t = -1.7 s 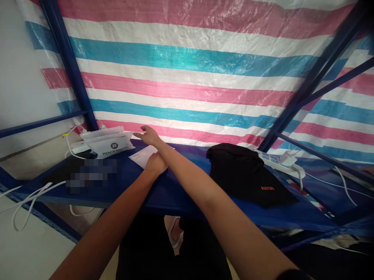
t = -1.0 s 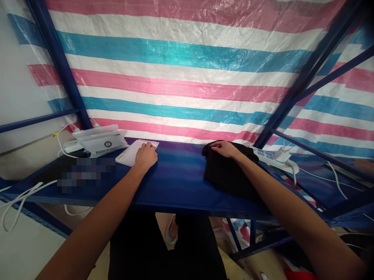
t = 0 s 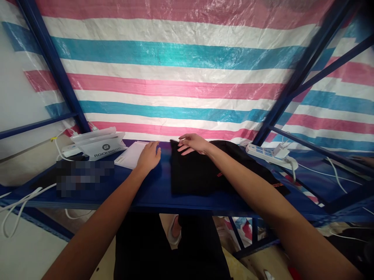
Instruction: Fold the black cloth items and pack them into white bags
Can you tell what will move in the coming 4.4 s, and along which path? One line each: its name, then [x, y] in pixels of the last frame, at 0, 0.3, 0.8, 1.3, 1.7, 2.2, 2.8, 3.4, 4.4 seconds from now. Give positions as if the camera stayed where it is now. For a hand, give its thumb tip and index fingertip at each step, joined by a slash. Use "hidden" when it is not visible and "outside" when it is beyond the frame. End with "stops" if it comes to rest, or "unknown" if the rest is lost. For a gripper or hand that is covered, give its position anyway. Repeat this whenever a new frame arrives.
black cloth with orange logo: [198, 171] [192, 171] [190, 165] [181, 171] [180, 174] [178, 186] [173, 160] [178, 160] [179, 150]
left hand: [159, 148]/[160, 142] [188, 157]/[190, 158] [225, 176]/[230, 174] [167, 176]/[164, 180] [167, 185]/[170, 178] [159, 214]/[168, 208] [165, 150]/[161, 146] [176, 167]/[177, 154] [175, 150]/[173, 146]
right hand: [179, 139]/[181, 140] [193, 142]/[196, 141] [203, 145]/[202, 138] [170, 149]/[169, 140] [173, 155]/[174, 154] [203, 211]/[193, 209] [178, 150]/[180, 155] [177, 173]/[170, 152] [183, 148]/[183, 139]

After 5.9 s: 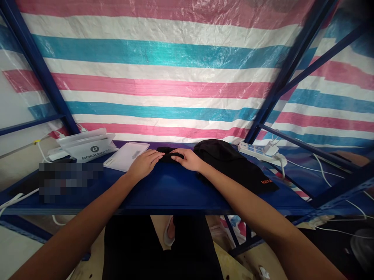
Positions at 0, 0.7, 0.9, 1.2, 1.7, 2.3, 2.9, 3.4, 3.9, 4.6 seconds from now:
black cloth with orange logo: [167, 155] [168, 156] [168, 156] [168, 156] [169, 160] [174, 160] [173, 158] [173, 157] [174, 156] [176, 152]
left hand: [161, 157]/[166, 155] [161, 158]/[168, 157] [165, 162]/[168, 156] [164, 159]/[165, 160] [164, 156]/[164, 156] [171, 166]/[173, 161] [172, 167]/[175, 157] [173, 163]/[171, 155] [167, 163]/[172, 153] [172, 157]/[170, 146]
right hand: [172, 157]/[169, 156] [174, 165]/[169, 158] [174, 162]/[169, 159] [174, 159]/[170, 159] [174, 156]/[178, 158] [175, 153]/[174, 152] [174, 163]/[174, 158] [172, 153]/[175, 156] [176, 162]/[174, 155] [172, 158]/[170, 144]

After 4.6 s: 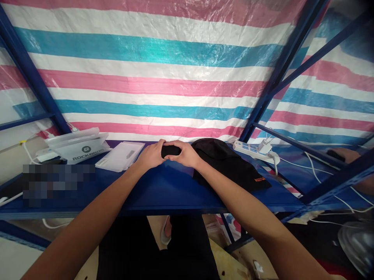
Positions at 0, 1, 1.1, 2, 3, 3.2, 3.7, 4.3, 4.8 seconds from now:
black cloth with orange logo: [171, 151] [182, 140] [183, 141] [168, 144] [168, 147] stops
white plastic bag: [120, 156] [117, 156] [117, 156] [151, 152] [157, 152] [157, 153] [159, 154] [165, 157] [163, 156]
left hand: [167, 156]/[165, 146] [135, 153]/[132, 154] [133, 155]/[133, 155] [158, 151]/[156, 138] [162, 161]/[163, 139] [161, 158]/[165, 141] [166, 157]/[166, 140] [165, 158]/[162, 139] [165, 162]/[165, 145]
right hand: [166, 158]/[165, 144] [184, 144]/[188, 135] [183, 144]/[188, 136] [171, 148]/[173, 138] [178, 153]/[166, 151] [176, 154]/[166, 153] [173, 155]/[163, 152] [170, 157]/[163, 145] [173, 154]/[170, 145]

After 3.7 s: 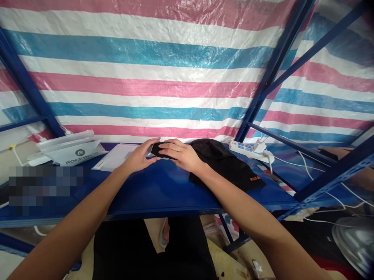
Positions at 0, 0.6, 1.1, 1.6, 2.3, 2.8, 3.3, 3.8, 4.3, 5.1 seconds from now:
white plastic bag: [152, 156] [158, 159] [157, 158] [154, 156] [156, 154] [161, 153] [161, 156] [160, 159] [166, 153] [135, 127]
stack of white plastic bags: [116, 157] [116, 157] [116, 157] [116, 157] [116, 157] [116, 157] [116, 157] [116, 157] [116, 157] [128, 158]
left hand: [161, 158]/[160, 141] [160, 159]/[157, 141] [159, 163]/[160, 147] [157, 159]/[158, 146] [156, 148]/[158, 147] [159, 151]/[162, 146] [161, 157]/[168, 153] [165, 159]/[168, 160] [157, 148]/[161, 146] [140, 154]/[137, 155]
right hand: [167, 156]/[157, 154] [165, 159]/[157, 146] [168, 155]/[165, 147] [164, 161]/[162, 149] [161, 162]/[161, 150] [173, 149]/[172, 146] [159, 159]/[153, 159] [159, 161]/[158, 161] [183, 145]/[185, 145] [144, 123]/[147, 129]

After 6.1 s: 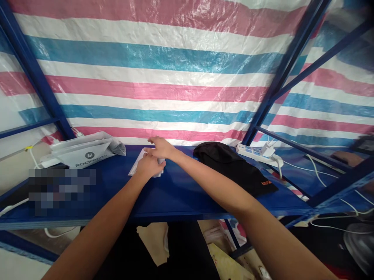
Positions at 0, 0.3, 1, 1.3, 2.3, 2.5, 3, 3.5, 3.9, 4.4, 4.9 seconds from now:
black cloth with orange logo: [234, 168] [229, 173] [183, 176] [178, 172] [166, 175] [168, 176] [171, 187] [171, 162] [174, 162] [173, 159] [175, 158]
stack of white plastic bags: [144, 161] [136, 161] [129, 161] stops
right hand: [145, 148]/[148, 142] [196, 152]/[201, 148] [181, 146]/[181, 143] [176, 148]/[181, 149] [158, 148]/[164, 149] [161, 148]/[163, 147] [197, 226]/[182, 203] [181, 156]/[181, 159] [178, 154]/[178, 160] [179, 169]/[176, 161] [180, 152]/[183, 141]

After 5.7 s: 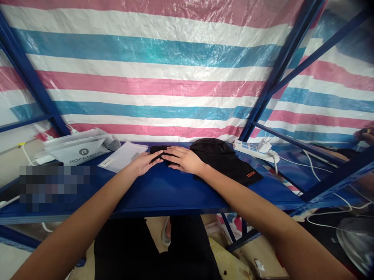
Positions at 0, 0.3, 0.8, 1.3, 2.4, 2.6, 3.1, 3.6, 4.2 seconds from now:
black cloth with orange logo: [162, 155] [165, 152] [169, 154] [168, 155] [171, 156] [173, 156] [174, 157] [174, 157] [174, 149]
left hand: [163, 151]/[161, 152] [165, 154]/[160, 146] [166, 156]/[170, 153] [165, 152]/[165, 155] [169, 160]/[172, 155] [170, 165]/[175, 154] [170, 164]/[172, 156] [169, 167]/[171, 156] [171, 156]/[168, 146]
right hand: [170, 166]/[161, 158] [175, 160]/[166, 156] [173, 155]/[172, 152] [173, 154]/[168, 150] [174, 161]/[171, 155] [174, 160]/[173, 156] [173, 152]/[176, 154] [176, 164]/[171, 152] [173, 156]/[173, 142]

